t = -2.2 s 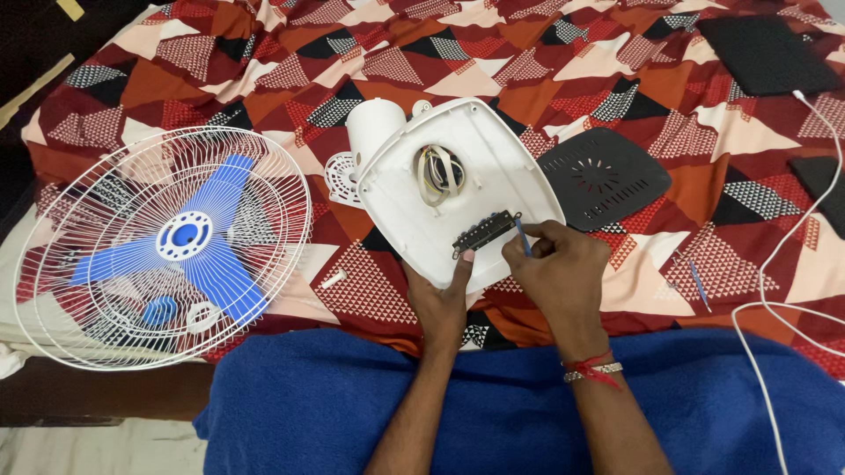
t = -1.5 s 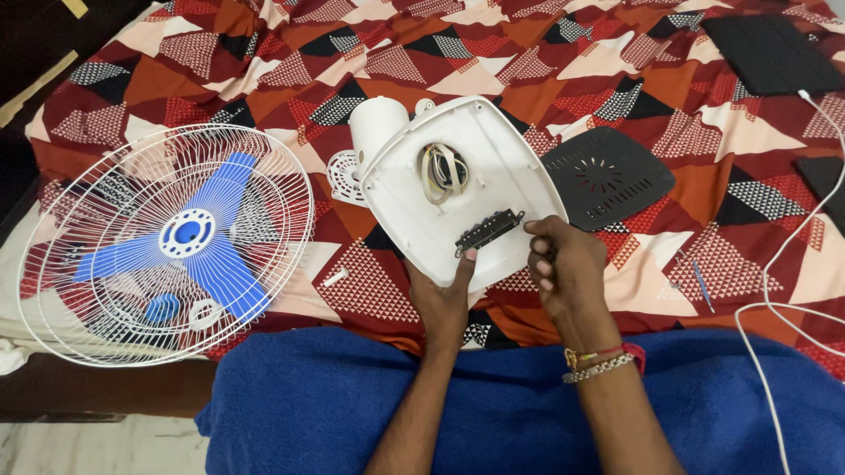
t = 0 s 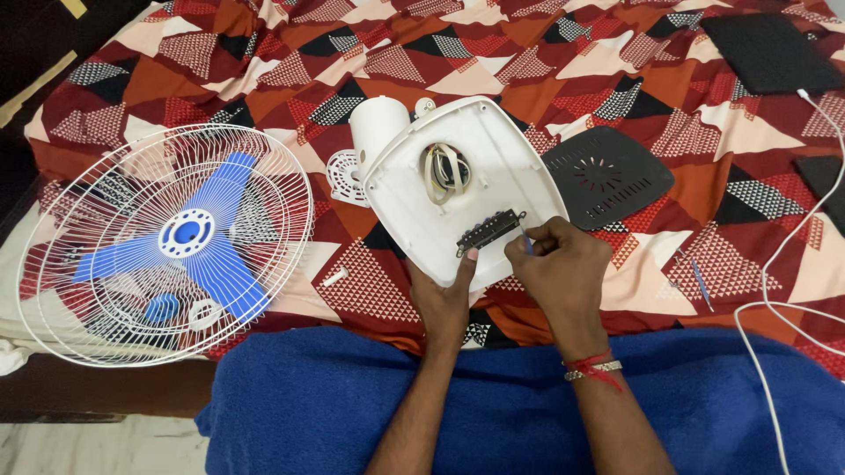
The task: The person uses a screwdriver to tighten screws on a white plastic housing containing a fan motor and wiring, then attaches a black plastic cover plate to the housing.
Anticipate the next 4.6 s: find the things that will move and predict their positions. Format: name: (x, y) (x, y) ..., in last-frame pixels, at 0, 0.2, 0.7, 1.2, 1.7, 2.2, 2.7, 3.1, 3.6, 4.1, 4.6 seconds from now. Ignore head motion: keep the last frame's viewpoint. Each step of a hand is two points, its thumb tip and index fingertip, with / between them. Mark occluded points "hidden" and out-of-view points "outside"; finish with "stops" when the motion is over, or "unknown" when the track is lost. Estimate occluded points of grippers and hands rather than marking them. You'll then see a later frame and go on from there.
small blue screwdriver: (527, 241) (531, 241) (536, 233) (542, 255) (535, 240) (534, 242) (533, 243) (534, 239) (531, 230) (539, 244) (538, 243)
right hand: (519, 238)/(530, 233) (519, 235)/(531, 225) (523, 226)/(525, 224) (531, 232)/(531, 224) (525, 223)/(534, 231) (534, 222)/(529, 238) (525, 238)/(537, 240) (525, 231)/(531, 227) (533, 226)/(529, 227) (524, 227)/(532, 231) (532, 223)/(531, 235)

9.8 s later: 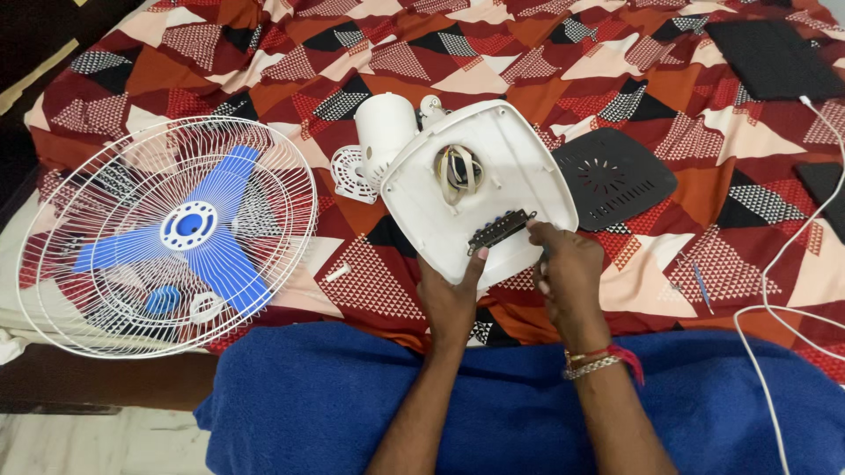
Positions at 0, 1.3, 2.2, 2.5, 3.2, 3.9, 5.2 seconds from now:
white plastic fan base housing with motor: (478, 194) (474, 194) (476, 194) (477, 194) (475, 193) (473, 195) (461, 203)
small blue screwdriver: hidden hidden (541, 243) (538, 230) hidden hidden (526, 259)
left hand: (483, 251)/(445, 235) (480, 250)/(441, 236) (481, 250)/(442, 234) (482, 251)/(441, 237) (480, 251)/(442, 235) (480, 252)/(441, 239) (456, 251)/(446, 249)
right hand: (537, 228)/(535, 244) (531, 230)/(544, 231) (539, 230)/(530, 236) (543, 225)/(539, 233) (537, 229)/(534, 238) (530, 232)/(544, 236) (521, 236)/(516, 249)

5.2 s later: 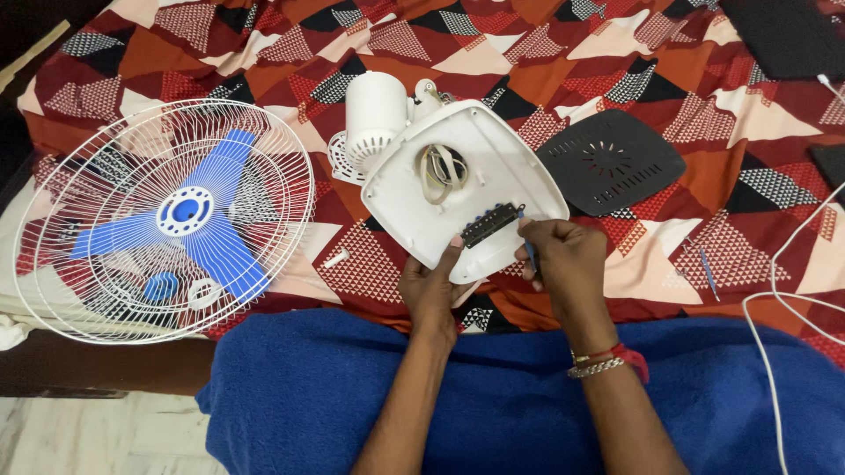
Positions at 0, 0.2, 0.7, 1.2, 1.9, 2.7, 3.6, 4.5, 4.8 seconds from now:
small blue screwdriver: (529, 247) (532, 239) (525, 229) (532, 233) (531, 230) (530, 226) (535, 242) (537, 234) (539, 252)
right hand: (524, 223)/(520, 237) (532, 218)/(521, 228) (519, 230)/(533, 238) (524, 221)/(535, 235) (533, 224)/(536, 234) (532, 221)/(530, 243) (537, 228)/(534, 232) (534, 233)/(537, 229) (531, 231)/(531, 232)

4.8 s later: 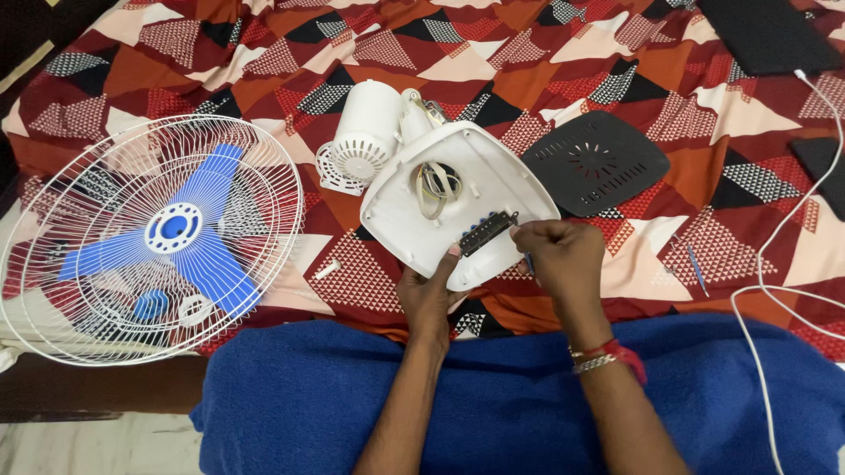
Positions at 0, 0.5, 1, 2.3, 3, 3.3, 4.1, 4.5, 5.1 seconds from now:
white plastic fan base housing with motor: (458, 205) (458, 205) (459, 203) (451, 183) (454, 182) (454, 183) (457, 181) (462, 175) (471, 160)
small blue screwdriver: (527, 255) (519, 232) hidden (614, 241) (601, 252) stops
left hand: (455, 249)/(448, 246) (454, 248)/(446, 245) (455, 248)/(446, 245) (459, 247)/(442, 234) (458, 246)/(442, 235) (459, 244)/(448, 236) (458, 245)/(446, 237) (456, 247)/(446, 234) (464, 255)/(448, 226)
right hand: (517, 234)/(517, 235) (518, 233)/(523, 237) (517, 224)/(515, 237) (611, 240)/(626, 226) (684, 236)/(686, 227) (699, 260)/(710, 254) (703, 244)/(719, 254) (599, 229)/(592, 219) (476, 246)/(481, 235)

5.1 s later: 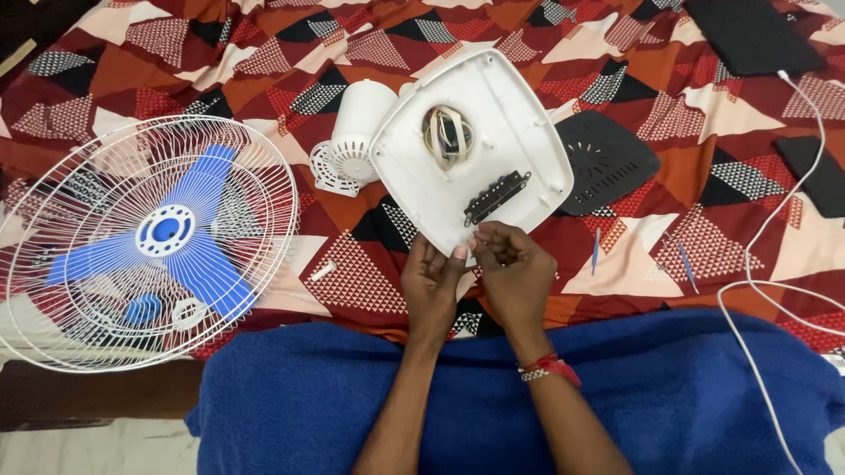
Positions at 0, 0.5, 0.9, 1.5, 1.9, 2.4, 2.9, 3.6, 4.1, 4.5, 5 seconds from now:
left hand: (463, 248)/(447, 221) (460, 250)/(448, 224) (464, 253)/(446, 225) (466, 256)/(448, 230) (468, 255)/(451, 230) (458, 252)/(444, 225) (457, 251)/(448, 228) (454, 252)/(447, 228) (446, 247)/(447, 232) (440, 239)/(450, 229) (441, 239)/(451, 235)
right hand: (475, 241)/(480, 229) (477, 232)/(508, 229) (476, 228)/(510, 221) (477, 226)/(503, 228) (473, 228)/(488, 236) (466, 235)/(478, 227) (467, 234)/(478, 224) (467, 236)/(476, 225) (535, 226)/(538, 227) (589, 251)/(604, 244) (597, 243)/(593, 238)

